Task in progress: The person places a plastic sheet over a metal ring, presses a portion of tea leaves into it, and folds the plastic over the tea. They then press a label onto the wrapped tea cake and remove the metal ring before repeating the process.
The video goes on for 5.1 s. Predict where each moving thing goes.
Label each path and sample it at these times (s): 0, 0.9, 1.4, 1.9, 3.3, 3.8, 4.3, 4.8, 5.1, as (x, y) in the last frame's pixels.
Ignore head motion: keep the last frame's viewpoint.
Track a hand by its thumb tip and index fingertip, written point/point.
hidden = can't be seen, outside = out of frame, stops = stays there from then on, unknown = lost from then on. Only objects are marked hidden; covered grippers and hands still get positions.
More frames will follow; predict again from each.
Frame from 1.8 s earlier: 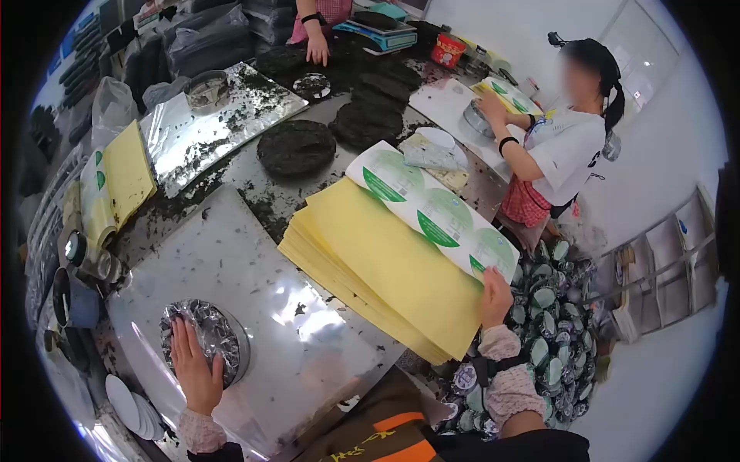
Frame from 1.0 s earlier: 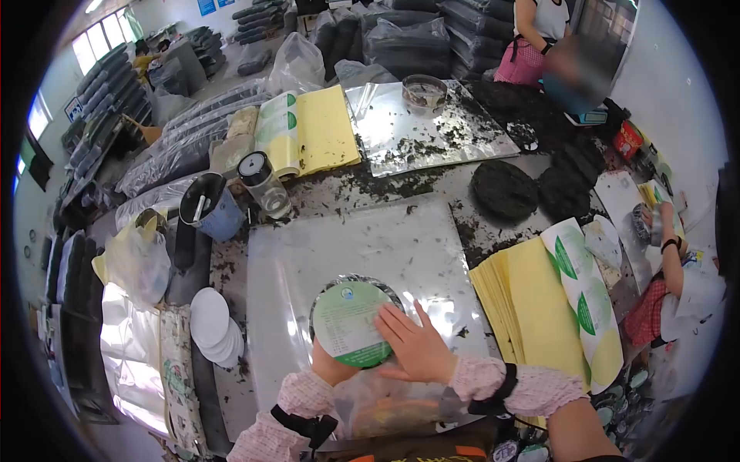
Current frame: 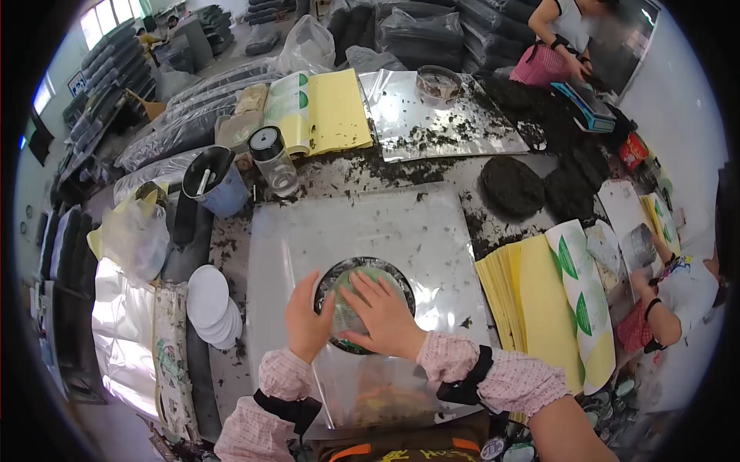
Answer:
metal ring mold: (364, 305) (360, 357) (360, 357) (367, 350) (415, 321) (418, 317) (422, 315) (346, 327) (307, 332)
clear plastic sheet: hidden (359, 314) (359, 314) (360, 317) (375, 314) (399, 301) (411, 293) (341, 313) (330, 313)
left hand: (335, 297)/(328, 276) (273, 369)/(270, 352) (288, 413)/(287, 385) (336, 428)/(326, 395) (404, 428)/(414, 414) (351, 379)/(322, 357) (398, 363)/(366, 333) (264, 384)/(240, 365) (244, 371)/(225, 356)
right hand: (342, 333)/(339, 289) (423, 340)/(423, 314) (432, 360)/(437, 321) (419, 365)/(426, 330) (427, 360)/(446, 340) (429, 358)/(449, 330) (427, 358)/(444, 334) (373, 366)/(387, 344) (348, 370)/(358, 335)

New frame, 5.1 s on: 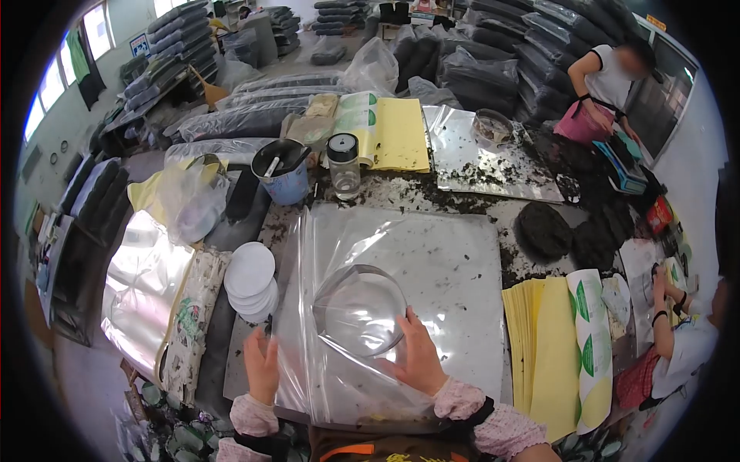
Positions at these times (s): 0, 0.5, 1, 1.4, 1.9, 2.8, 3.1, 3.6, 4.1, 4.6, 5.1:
metal ring mold: (360, 310) (410, 289) (410, 289) (410, 289) (410, 289) (410, 289) (410, 289) (361, 327) (359, 328) (374, 345) (392, 357)
clear plastic sheet: (364, 312) (376, 302) (395, 306) (391, 303) (390, 305) (391, 308) (382, 308) (381, 310) (386, 311) stops
left hand: (272, 344)/(257, 327) (369, 385)/(374, 357) (293, 353)/(302, 343) (283, 357)/(284, 331) (329, 389)/(338, 363) (303, 371)/(291, 331) (314, 366)/(297, 332) (296, 355)/(285, 346) (326, 374)/(321, 369) (304, 396)/(303, 389) (308, 397)/(305, 391)
right hand: (379, 358)/(397, 326) (448, 327)/(462, 317) (504, 329)/(510, 324) (495, 321)/(507, 305) (491, 330)/(505, 307) (483, 331)/(505, 301) (410, 349)/(425, 324) (379, 371)/(390, 354) (377, 372)/(392, 355) (392, 386)/(404, 369) (414, 401)/(422, 388)

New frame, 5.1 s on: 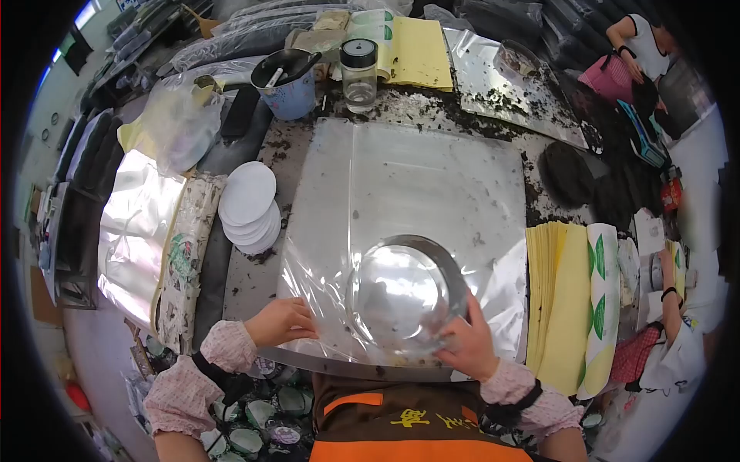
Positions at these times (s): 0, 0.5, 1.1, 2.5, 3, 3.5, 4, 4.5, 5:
metal ring mold: (408, 293) (426, 236) stops
clear plastic sheet: (399, 243) (407, 240) (414, 240) stops
dark tea leaf patty: (567, 173) (567, 173) (567, 173) (432, 230) (417, 242) (426, 234) (429, 229) (423, 230) hidden
dark tea leaf patty: hidden hidden hidden (552, 175) (552, 175) (552, 175) (552, 175) (568, 123) (433, 218)
white paper disc: (247, 193) (247, 193) (242, 209) hidden hidden hidden hidden hidden hidden
left hand: (314, 342)/(310, 335) (330, 340)/(330, 337) (249, 190)/(246, 172) (405, 297)/(406, 285) (403, 267)/(417, 196) (413, 254)/(424, 203) (417, 243)/(448, 210) (433, 244)/(429, 214) (392, 227)/(397, 192)
right hand: (433, 348)/(444, 333) (431, 295)/(448, 277) (581, 219)/(591, 209) (431, 299)/(433, 251) (434, 235)/(438, 204) (459, 234)/(468, 193) (553, 197)/(561, 172) (584, 177)/(585, 151) (416, 250)/(423, 188)

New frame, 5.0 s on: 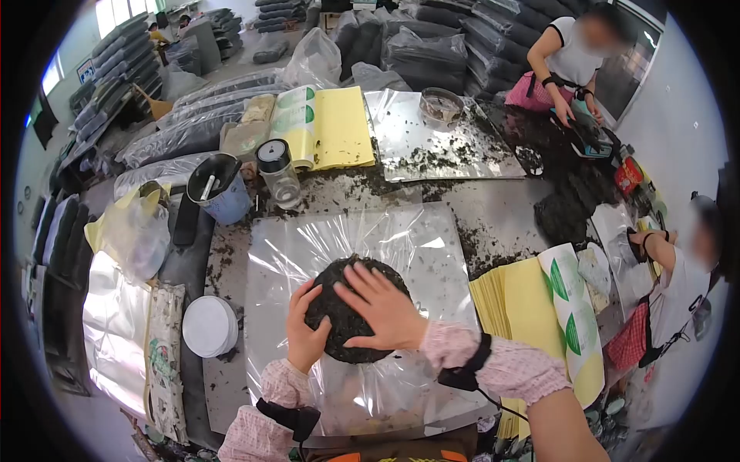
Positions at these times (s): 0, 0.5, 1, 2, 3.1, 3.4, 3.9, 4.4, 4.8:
round green label: (579, 327) (579, 327) (579, 327) (579, 327) (579, 327) (584, 321) (509, 330) (363, 323) (361, 327)
dark tea leaf patty: (358, 308) (367, 324) (364, 325) (364, 325) (364, 325) (364, 325) (364, 325) hidden hidden
left hand: (326, 321)/(323, 290) (371, 332)/(393, 301) (270, 346)/(256, 324) (358, 338)/(320, 280) (384, 348)/(373, 303) (383, 350)/(372, 303) (382, 346)/(372, 303) (378, 344)/(378, 315) (384, 342)/(383, 301)
right hand: (348, 340)/(343, 285) (352, 355)/(353, 317) (456, 329)/(473, 295) (375, 332)/(365, 310) (455, 329)/(454, 322) (567, 347)/(571, 334) (519, 332)/(537, 316) (364, 330)/(368, 284) (341, 345)/(333, 305)

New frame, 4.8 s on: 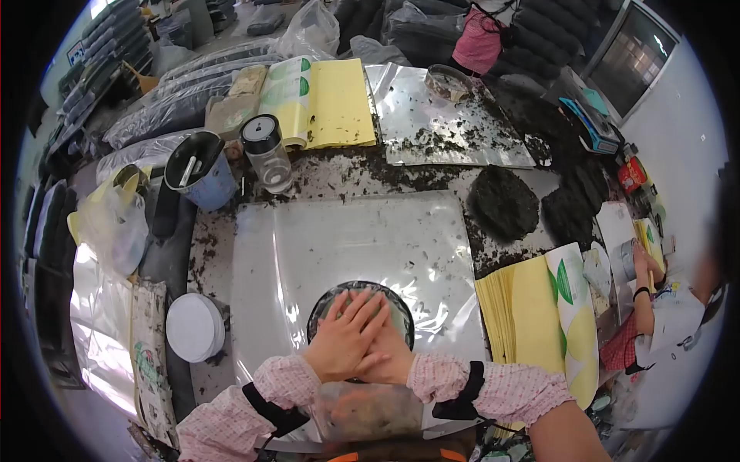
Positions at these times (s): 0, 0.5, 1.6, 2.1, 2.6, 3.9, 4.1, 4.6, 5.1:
metal ring mold: (361, 330) (360, 331) (363, 370) (338, 376) (367, 401) (364, 319) stops
clear plastic sheet: hidden (355, 337) (351, 328) (340, 337) (341, 328) (357, 313) stops
dark tea leaf patty: (503, 202) (503, 202) (503, 202) (503, 202) (503, 202) (502, 199) (493, 197) (498, 201) (369, 313)
left hand: (386, 353)/(386, 307) (318, 335)/(312, 316) (283, 434)/(280, 425) (275, 440)/(274, 435) (284, 422)/(283, 417) (201, 347)/(196, 348) (197, 345)/(195, 344) (198, 346)/(197, 342) (356, 370)/(343, 342)
right hand: (338, 354)/(329, 309) (349, 363)/(354, 316) (397, 413)/(404, 394) (365, 415)/(377, 401) (403, 437)/(414, 427) (520, 205)/(531, 210) (512, 207)/(527, 207) (496, 234)/(497, 201) (394, 362)/(373, 341)

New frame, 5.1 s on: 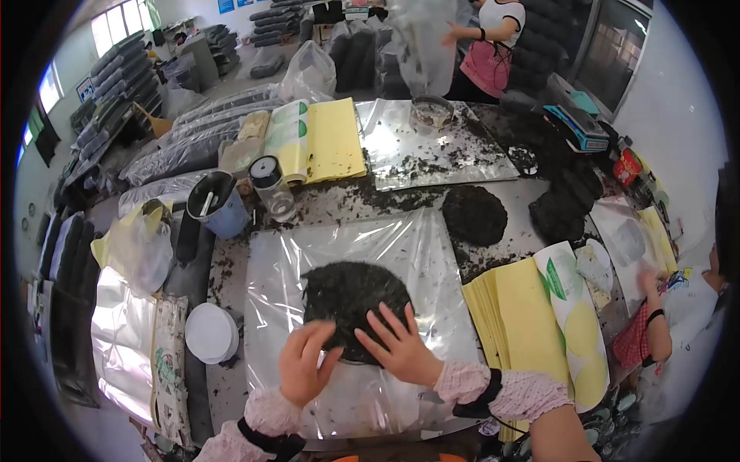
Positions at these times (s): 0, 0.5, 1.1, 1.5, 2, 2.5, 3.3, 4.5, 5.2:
clear plastic sheet: (356, 326) (356, 326) (356, 326) (356, 326) (356, 326) (356, 326) (356, 326) (360, 311) (361, 317)
dark tea leaf patty: (474, 215) (474, 215) (474, 215) (474, 215) (468, 204) (362, 317) (360, 318) (368, 318) (368, 318)
left hand: (343, 355)/(330, 329) (354, 356)/(335, 287) (353, 353)/(344, 294) (365, 343)/(351, 301) (364, 338)/(353, 303) (330, 314)/(325, 289) (360, 334)/(379, 300) (377, 330)/(355, 300) (379, 339)/(368, 294)
right hand: (379, 353)/(358, 332) (374, 345)/(362, 286) (364, 332)/(359, 301) (429, 258)/(437, 254) (476, 216)/(476, 198) (347, 352)/(343, 306) (342, 344)/(342, 314) (373, 327)/(368, 311) (384, 328)/(379, 305)

